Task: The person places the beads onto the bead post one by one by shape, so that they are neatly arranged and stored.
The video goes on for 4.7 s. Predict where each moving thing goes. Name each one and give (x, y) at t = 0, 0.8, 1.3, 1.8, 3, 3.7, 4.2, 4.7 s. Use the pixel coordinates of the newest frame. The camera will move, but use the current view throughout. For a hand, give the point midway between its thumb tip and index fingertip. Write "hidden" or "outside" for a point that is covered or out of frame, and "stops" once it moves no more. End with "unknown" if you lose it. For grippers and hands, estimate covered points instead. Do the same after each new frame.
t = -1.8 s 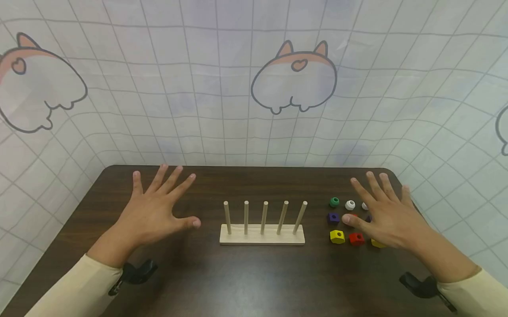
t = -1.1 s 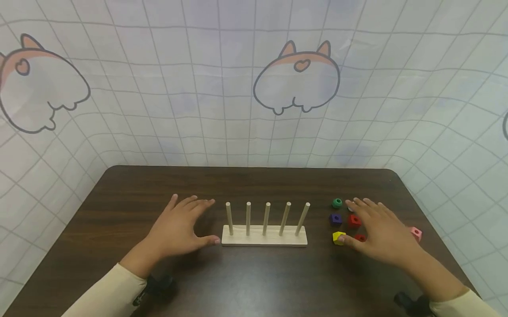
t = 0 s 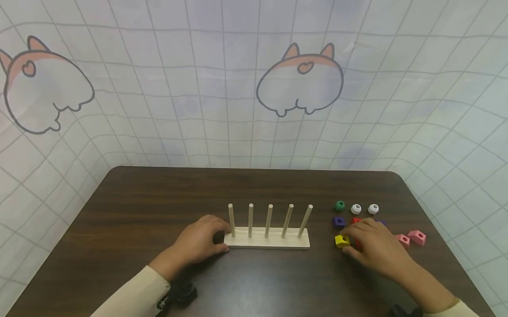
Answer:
yellow pentagonal bead: (342, 241) (338, 224) (333, 206) (323, 196) (278, 196) (257, 198) (238, 199) (230, 201)
right hand: (338, 240) (336, 223) (331, 204) (322, 196) (279, 194) (258, 196) (241, 198) (233, 200)

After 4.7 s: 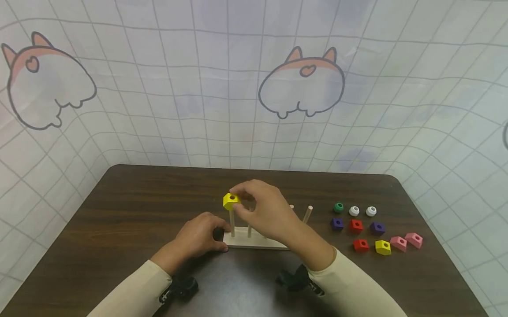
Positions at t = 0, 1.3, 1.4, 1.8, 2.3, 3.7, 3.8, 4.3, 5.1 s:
yellow pentagonal bead: (231, 201) (231, 217) (231, 219) (232, 227) (232, 231) stops
right hand: (233, 200) (239, 200) (241, 201) (244, 208) (243, 212) (296, 244) (305, 242) (341, 234) (350, 242)

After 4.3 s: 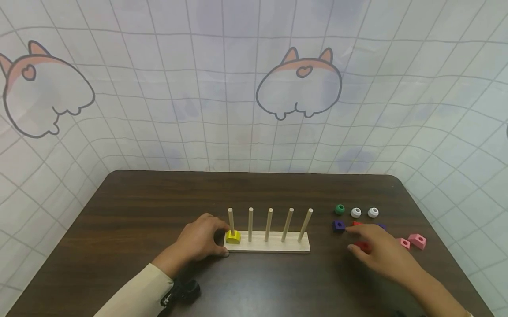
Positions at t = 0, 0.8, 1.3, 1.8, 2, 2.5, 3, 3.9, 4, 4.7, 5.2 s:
red pentagonal bead: (364, 247) (359, 247) (349, 241) (339, 224) (337, 219) (327, 205) (315, 200) (277, 200) (273, 200) (253, 203) (238, 204)
right hand: (343, 236) (352, 244) (343, 238) (335, 220) (333, 215) (324, 202) (311, 197) (275, 199) (272, 199) (252, 201) (239, 200)

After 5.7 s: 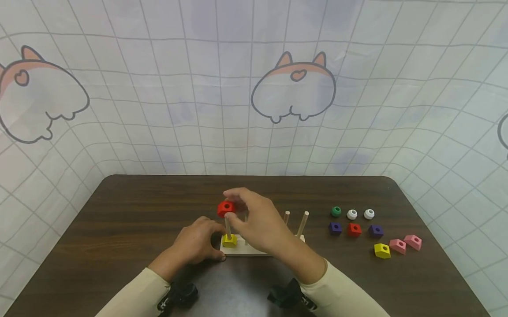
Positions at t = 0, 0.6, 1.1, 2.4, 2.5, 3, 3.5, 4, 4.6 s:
red pentagonal bead: (226, 209) (228, 224) (228, 234) stops
yellow pentagonal bead: (382, 251) (382, 251) (382, 251) (382, 251) (382, 251) (382, 250) (381, 249) (367, 248) (336, 236)
right hand: (226, 204) (231, 208) (240, 214) (297, 253) (304, 252) (350, 241) (369, 245) (358, 245) (331, 230)

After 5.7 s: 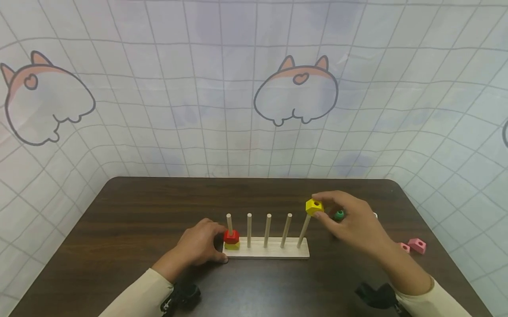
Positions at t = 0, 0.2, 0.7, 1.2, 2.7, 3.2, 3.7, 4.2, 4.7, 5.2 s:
yellow pentagonal bead: (314, 207) (307, 207) (289, 207) (274, 207) (235, 211) (228, 212) (229, 213) (228, 215) (229, 224) (230, 231)
right hand: (311, 206) (306, 206) (289, 206) (274, 206) (235, 208) (229, 207) (230, 206) (230, 206) (240, 208) (241, 215)

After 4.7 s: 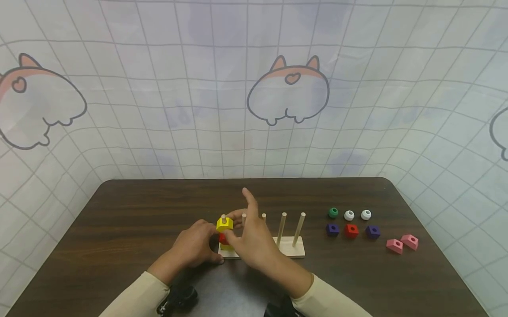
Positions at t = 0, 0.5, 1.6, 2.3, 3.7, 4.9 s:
purple square bead: (333, 230) (333, 230) (333, 230) (332, 228) (322, 214) (290, 200)
right hand: (235, 208) (236, 215) (290, 253) (329, 227) (320, 212) (291, 202)

